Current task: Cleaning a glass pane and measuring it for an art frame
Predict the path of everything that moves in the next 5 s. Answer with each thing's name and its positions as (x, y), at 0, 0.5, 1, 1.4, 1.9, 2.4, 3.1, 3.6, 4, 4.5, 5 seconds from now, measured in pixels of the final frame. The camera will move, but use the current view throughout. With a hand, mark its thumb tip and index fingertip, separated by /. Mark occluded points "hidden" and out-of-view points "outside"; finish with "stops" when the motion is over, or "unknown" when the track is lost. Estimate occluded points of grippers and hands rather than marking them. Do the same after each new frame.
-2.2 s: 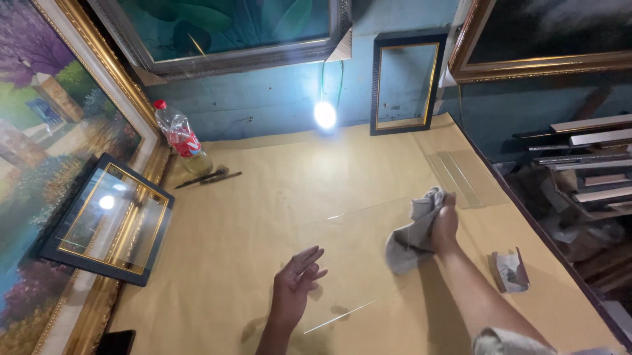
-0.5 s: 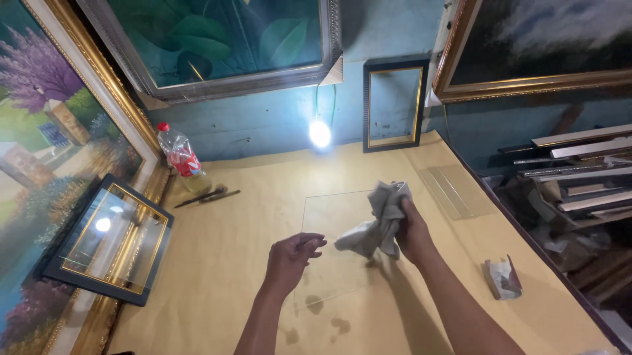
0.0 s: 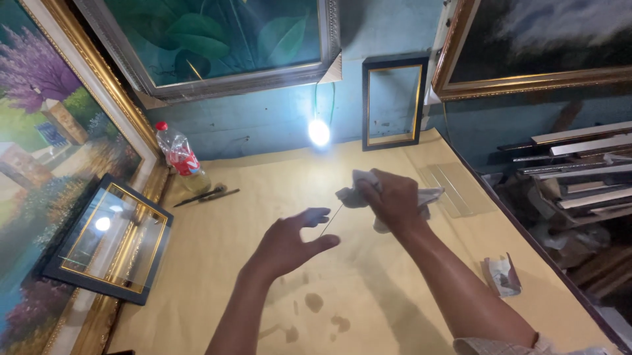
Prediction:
clear glass pane: (331, 223) (336, 244) (335, 252) (335, 233) (352, 235) (364, 217) (353, 253) (322, 257) (322, 243) (319, 240) (289, 257)
grey cloth rag: (380, 197) (399, 209) (382, 226) (403, 187) (419, 193) (397, 196) (413, 207) (356, 270) (344, 257) (447, 251) (433, 241)
left hand: (338, 240)/(327, 211) (311, 247)/(316, 241) (301, 258)/(304, 252) (348, 237)/(337, 215) (337, 232)/(341, 228) (313, 246)/(352, 241) (306, 242)/(315, 232) (281, 238)/(291, 231) (280, 231)/(292, 222) (271, 234)/(280, 228) (222, 268)/(232, 279)
right hand: (355, 185)/(373, 191) (366, 203)/(376, 207) (405, 186)/(388, 200) (376, 175)/(388, 189) (394, 187)/(405, 193) (417, 164)/(407, 188) (422, 184)/(418, 191) (309, 255)/(301, 237) (295, 259)/(286, 233) (397, 222)/(399, 203) (327, 212)/(316, 210)

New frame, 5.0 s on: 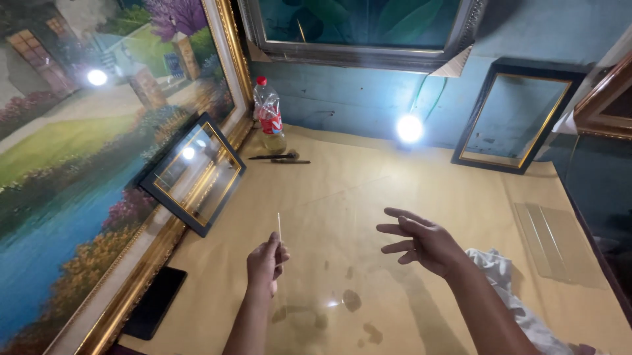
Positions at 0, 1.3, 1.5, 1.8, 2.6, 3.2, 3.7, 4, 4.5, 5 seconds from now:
clear glass pane: (341, 247) (583, 206) (602, 186) (613, 192) outside (531, 268) (503, 244) (493, 246) (482, 256) (476, 255)
black picture frame with gold trim: (515, 118) (515, 118) (515, 118) (515, 122) (519, 153) (400, 264) (385, 264) (382, 263) (378, 263) (378, 259)
left hand: (276, 232)/(282, 246) (473, 137)/(472, 137) (479, 120)/(480, 121) (488, 87)/(483, 101) (497, 170)/(491, 175) (370, 275)/(343, 244) (362, 276)/(331, 254) (355, 269)/(352, 266) (346, 273)/(346, 276) (345, 268)/(345, 267)
right hand: (401, 220)/(387, 212) outside outside outside outside (576, 313)/(576, 307) (539, 285)/(543, 280) (537, 292)/(539, 283) (517, 291)/(522, 284) (519, 295)/(522, 286)

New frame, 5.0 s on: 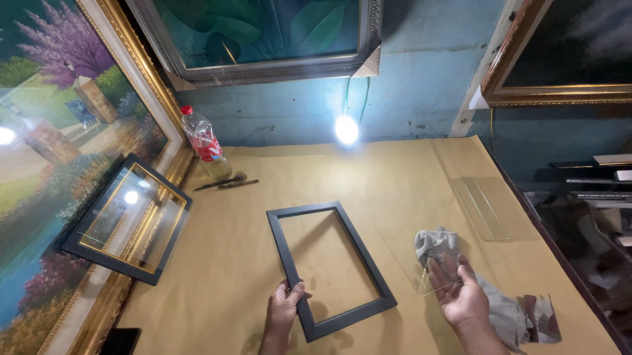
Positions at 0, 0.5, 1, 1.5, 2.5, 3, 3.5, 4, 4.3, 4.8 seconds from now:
clear glass pane: (420, 240) (416, 238) (381, 233) (332, 245) (323, 245) (326, 243) (329, 242) (337, 220) (334, 190) (310, 183)
black picture frame with gold trim: (331, 266) (274, 224) (172, 234) (104, 267) (96, 253) stops
left hand: (301, 283)/(302, 281) (258, 264)/(257, 257) (176, 289)/(173, 282) (120, 325)/(114, 318) (277, 287)/(259, 274) (303, 291)/(288, 272) (289, 263)/(277, 272) (295, 237)/(298, 231) (287, 206)/(291, 197) (265, 203)/(270, 195)
right hand: (462, 268)/(462, 259) (456, 264)/(457, 254) (388, 270)/(399, 261) (341, 284)/(350, 265) (370, 277)/(371, 266) (368, 287)/(369, 265) (376, 261)/(377, 256) (379, 225)/(373, 219) (382, 192)/(374, 186) (350, 197)/(347, 190)

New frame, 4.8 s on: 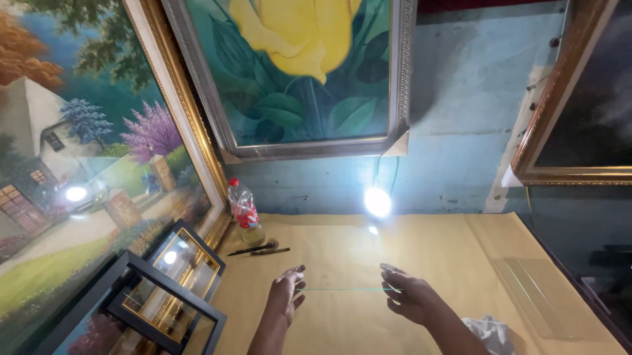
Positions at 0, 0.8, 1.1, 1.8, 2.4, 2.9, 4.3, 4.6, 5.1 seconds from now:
clear glass pane: (344, 256) (331, 248) (327, 247) (327, 248) (366, 314) (366, 326) stops
left hand: (300, 275)/(304, 266) (294, 260)/(300, 253) (291, 258)/(296, 250) (290, 259)/(296, 251) (323, 342)/(325, 328) outside/(309, 353) outside outside outside
right hand: (385, 274)/(381, 266) (360, 256)/(358, 251) (353, 254)/(352, 249) (354, 256)/(352, 251) (414, 342)/(407, 331) outside outside outside outside

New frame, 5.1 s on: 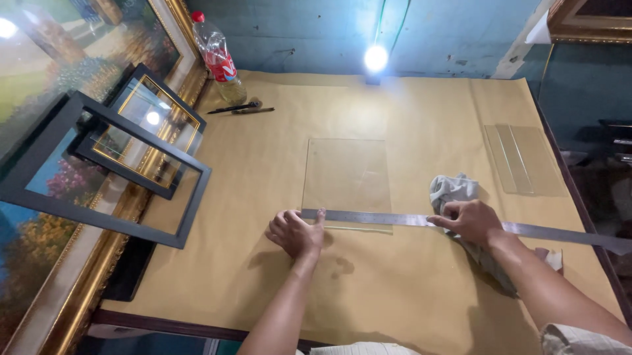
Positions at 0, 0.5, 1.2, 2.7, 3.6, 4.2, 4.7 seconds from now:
long steel ruler: (464, 226) (467, 221) (468, 218) (482, 231) (508, 226) (508, 226) hidden
left hand: (321, 216)/(298, 217) (329, 216)/(302, 216) (327, 214)/(304, 215) (327, 215)/(300, 218) (401, 233)/(398, 240) (273, 212)/(298, 210) (231, 162)/(228, 157)
right hand: (430, 221)/(447, 225) (434, 220)/(445, 217) (399, 226)/(399, 209) outside/(426, 354) (510, 262)/(509, 250) (353, 158)/(350, 167) (226, 126)/(220, 119)

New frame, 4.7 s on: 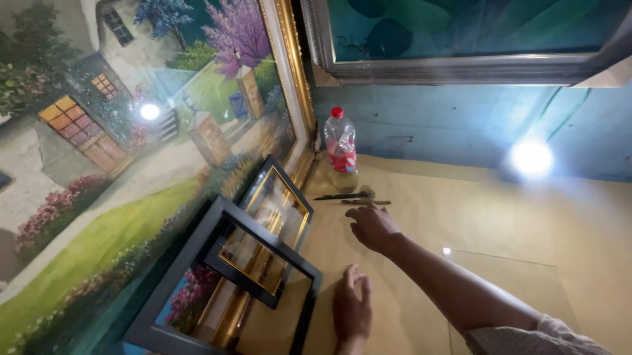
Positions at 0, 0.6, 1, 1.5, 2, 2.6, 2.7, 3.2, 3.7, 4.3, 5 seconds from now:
black pen: (336, 197) (336, 197) (343, 208) outside outside outside outside outside outside outside outside
left hand: (365, 278)/(357, 265) (356, 267)/(347, 254) (364, 270)/(354, 256) (445, 353)/(434, 354) outside outside outside stops
right hand: (356, 224)/(347, 214) (327, 202)/(323, 196) (336, 205)/(341, 201) outside/(619, 353) outside outside outside outside outside outside outside

